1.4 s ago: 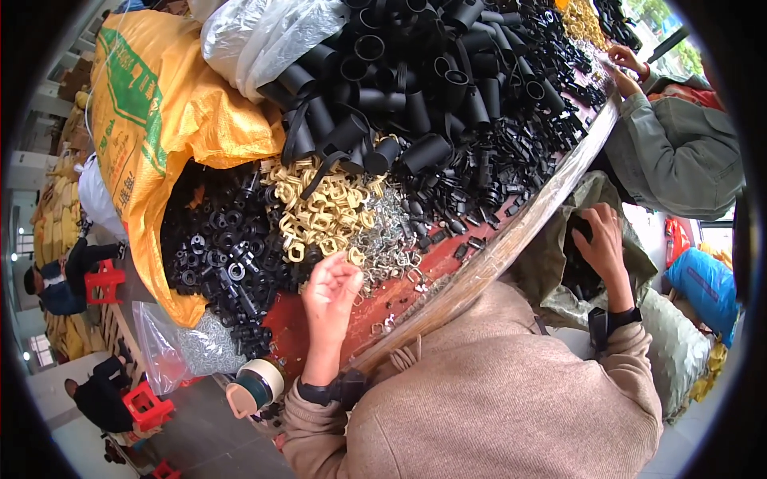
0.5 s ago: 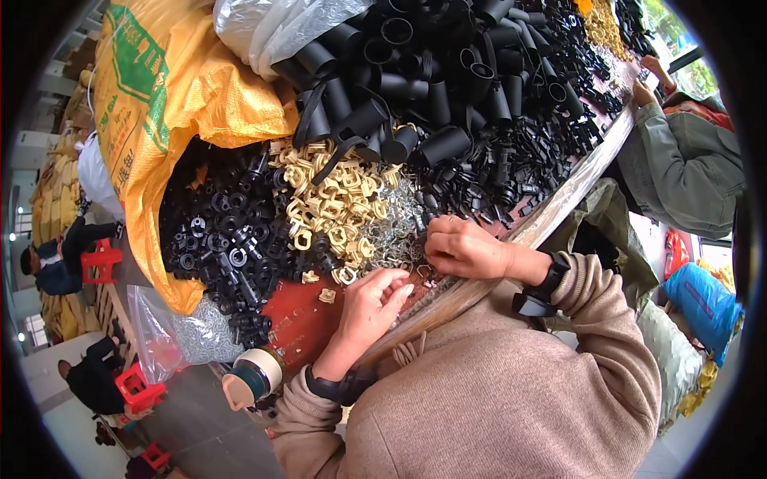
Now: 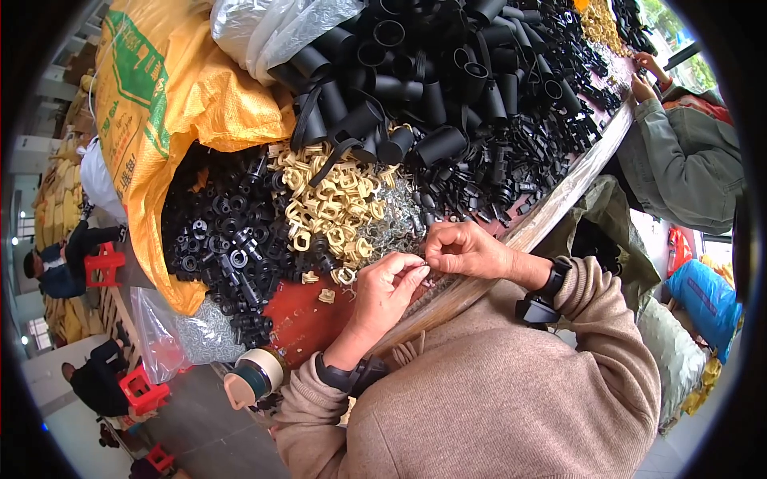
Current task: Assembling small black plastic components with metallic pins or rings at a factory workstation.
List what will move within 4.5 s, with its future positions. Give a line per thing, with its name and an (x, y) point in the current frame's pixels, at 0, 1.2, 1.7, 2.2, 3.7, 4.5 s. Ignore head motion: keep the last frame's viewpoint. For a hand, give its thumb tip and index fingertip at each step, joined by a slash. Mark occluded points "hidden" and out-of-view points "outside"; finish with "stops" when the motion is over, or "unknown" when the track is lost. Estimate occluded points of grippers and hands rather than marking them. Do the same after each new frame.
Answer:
black plastic cylindrical core: hidden hidden hidden (293, 273) (428, 237) (410, 262)
left hand: (422, 268)/(420, 266) (353, 259)/(338, 237) (316, 263)/(292, 240) (304, 272)/(285, 251) (423, 254)/(436, 250) (395, 272)/(411, 260)
right hand: (430, 265)/(437, 264) (453, 251)/(454, 247) (447, 244)/(450, 240) unknown

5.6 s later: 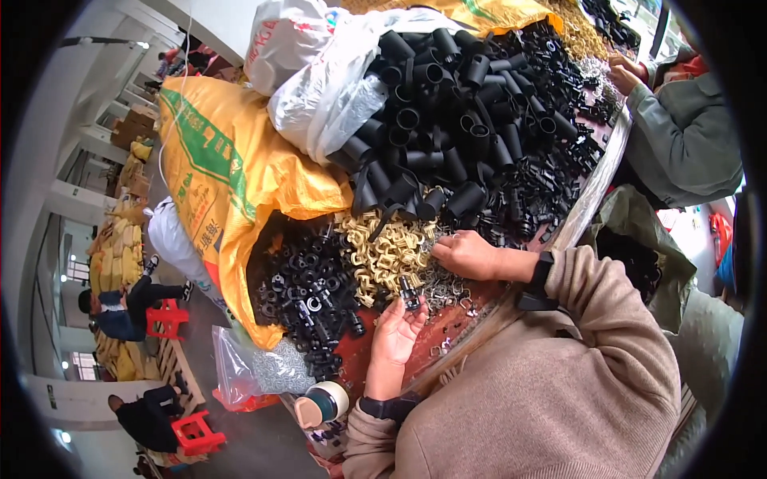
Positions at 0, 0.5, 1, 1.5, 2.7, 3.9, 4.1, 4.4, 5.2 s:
black plastic cylindrical core: (410, 295) (418, 296) (420, 295) (425, 298) (411, 299) (414, 286) (414, 288) (415, 291) (435, 296)
beige plastic clip: hidden hidden hidden hidden hidden (431, 275) (435, 293) (440, 297) (438, 300)
left hand: (396, 299)/(410, 292) (405, 303)/(417, 294) (411, 307)/(417, 295) (416, 310)/(423, 296) (407, 306)/(412, 300) (408, 298)/(415, 285) (407, 297)/(413, 284) (410, 300)/(415, 288) (425, 305)/(434, 294)
right hand: (445, 262)/(438, 252) (447, 271)/(442, 270) (441, 286)/(438, 288) (447, 293)/(452, 294) (428, 266)/(428, 252) (433, 285)/(436, 292) (441, 306)/(436, 292) (450, 303)/(448, 294) (437, 297)/(444, 295)

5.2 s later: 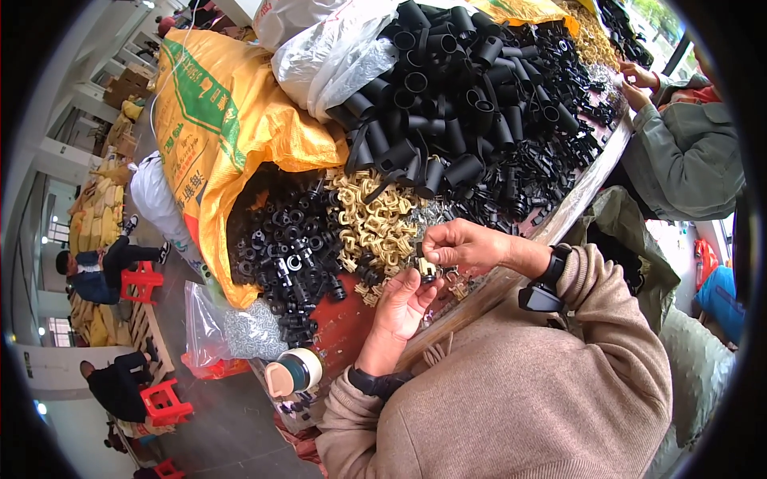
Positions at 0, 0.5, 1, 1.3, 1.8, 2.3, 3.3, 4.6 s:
black plastic cylindrical core: (424, 262) (389, 257) (413, 260) (426, 256) (433, 258) (426, 262) (426, 264) hidden
beige plastic clip: (427, 267) (392, 261) (417, 266) (429, 267) (428, 268) (423, 274) (425, 270) hidden
small black plastic button: hidden hidden (450, 245) (439, 260) (439, 263) hidden hidden hidden
black plastic tube sleeve: (464, 170) (464, 170) (464, 170) (464, 170) (464, 170) (464, 170) (454, 261) (467, 278)
left hand: (412, 272)/(422, 262) (386, 263)/(394, 255) (411, 268)/(415, 256) (427, 268)/(427, 256) (427, 269)/(432, 259) (416, 273)/(427, 268) (429, 270)/(430, 257) (441, 269)/(429, 243)
right hand: (427, 262)/(433, 262) (463, 257)/(460, 243) (452, 258)/(455, 251) (444, 262)/(444, 264) (439, 268)/(440, 257) (466, 214)/(453, 193) (457, 280)/(439, 249) (470, 317)/(426, 267)

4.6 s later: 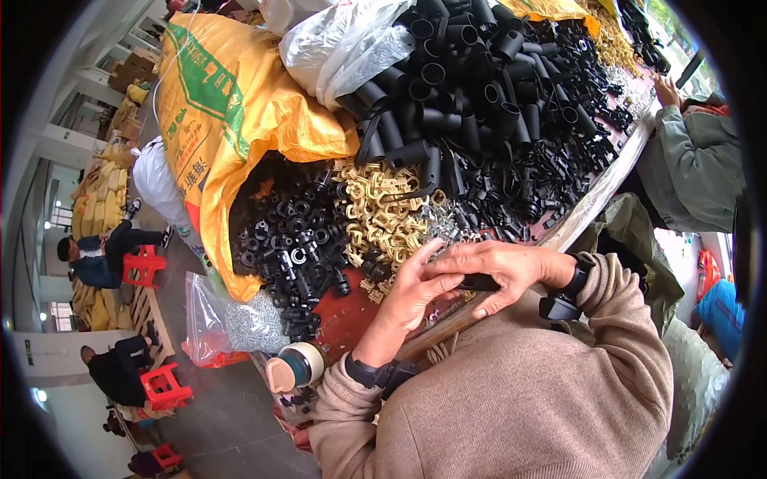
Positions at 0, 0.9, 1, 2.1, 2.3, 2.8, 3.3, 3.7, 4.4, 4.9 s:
black plastic cylindrical core: hidden hidden hidden (395, 278) (392, 281) (394, 272) (414, 267) (414, 264) (434, 246) (447, 252)
left hand: (450, 271)/(438, 241) (342, 260)/(327, 238) (342, 261)/(327, 240) (408, 289)/(403, 269) (413, 284)/(407, 269) (411, 267)/(404, 263) (429, 265)/(424, 259) (433, 260)/(431, 259) (424, 253)/(431, 236) (438, 262)/(448, 249)
right hand: (478, 322)/(436, 269) (583, 239)/(587, 226) (568, 241)/(570, 229) (449, 274)/(452, 264) (440, 265)/(442, 257) (414, 268)/(421, 275) (440, 258)/(443, 265) (441, 257)/(438, 265) (454, 257)/(454, 250) (461, 268)/(466, 261)

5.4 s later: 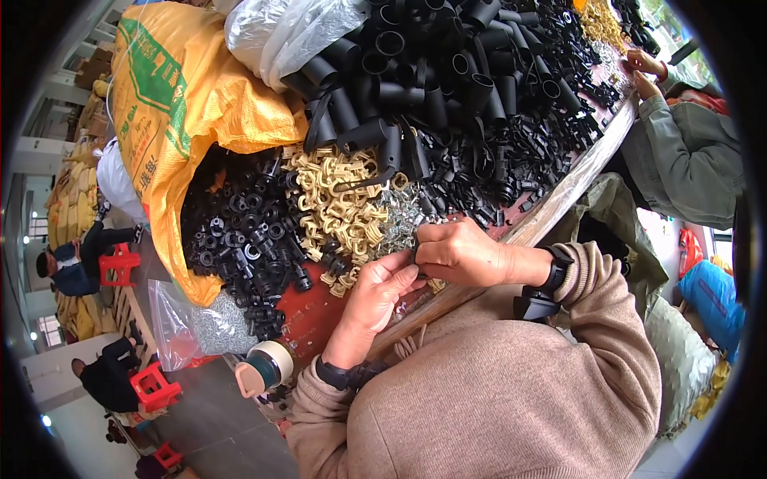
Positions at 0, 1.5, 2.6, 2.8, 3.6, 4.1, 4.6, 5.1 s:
black plastic cylindrical core: (415, 257) (380, 251) (399, 251) (394, 249) (404, 250) (409, 248) (411, 255) (381, 260)
left hand: (410, 266)/(421, 251) (368, 259)/(377, 251) (388, 268)/(395, 250) (385, 266)/(392, 247) (393, 262)/(404, 247) (395, 261)/(408, 247) (401, 266)/(414, 250) (379, 275)/(385, 262)
right hand: (431, 269)/(430, 262) (443, 258)/(441, 251) (412, 247)/(420, 252) (415, 249)/(421, 256) (422, 250)/(426, 250) (426, 248)/(429, 249) (434, 265)/(423, 259) (413, 268)/(411, 258)

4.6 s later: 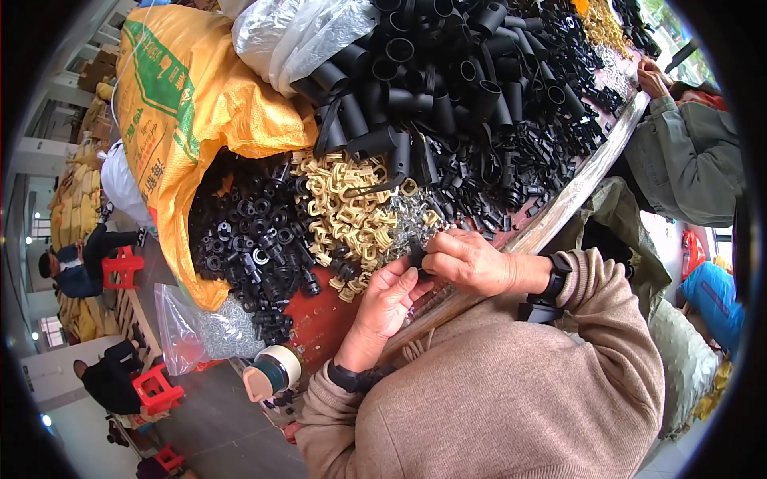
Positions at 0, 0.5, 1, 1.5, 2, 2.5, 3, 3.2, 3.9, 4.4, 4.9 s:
black plastic cylindrical core: (419, 260) (390, 265) (363, 250) (374, 246) (396, 241) (396, 246) (382, 255) (390, 253) (424, 238) (424, 236) (432, 249)
beige plastic clip: hidden hidden hidden (398, 213) (405, 249) (398, 257) (384, 263) (392, 263) (425, 253) stops
left hand: (410, 270)/(422, 254) (388, 280)/(393, 266) (361, 264)/(365, 257) (372, 259)/(375, 255) (393, 259)/(398, 245) (390, 261)/(400, 249) (374, 265)/(386, 254) (381, 264)/(394, 252) (419, 254)/(428, 243) (421, 252)/(424, 238) (426, 253)/(436, 248)
right hand: (442, 270)/(432, 263) (422, 272)/(420, 262) (406, 249)/(394, 240) (401, 231)/(405, 227) (405, 243)/(408, 245) (430, 241)/(426, 225) (465, 236)/(458, 227) (465, 223)/(459, 213) (444, 245)/(432, 231) (437, 255)/(430, 234) (440, 270)/(438, 240)

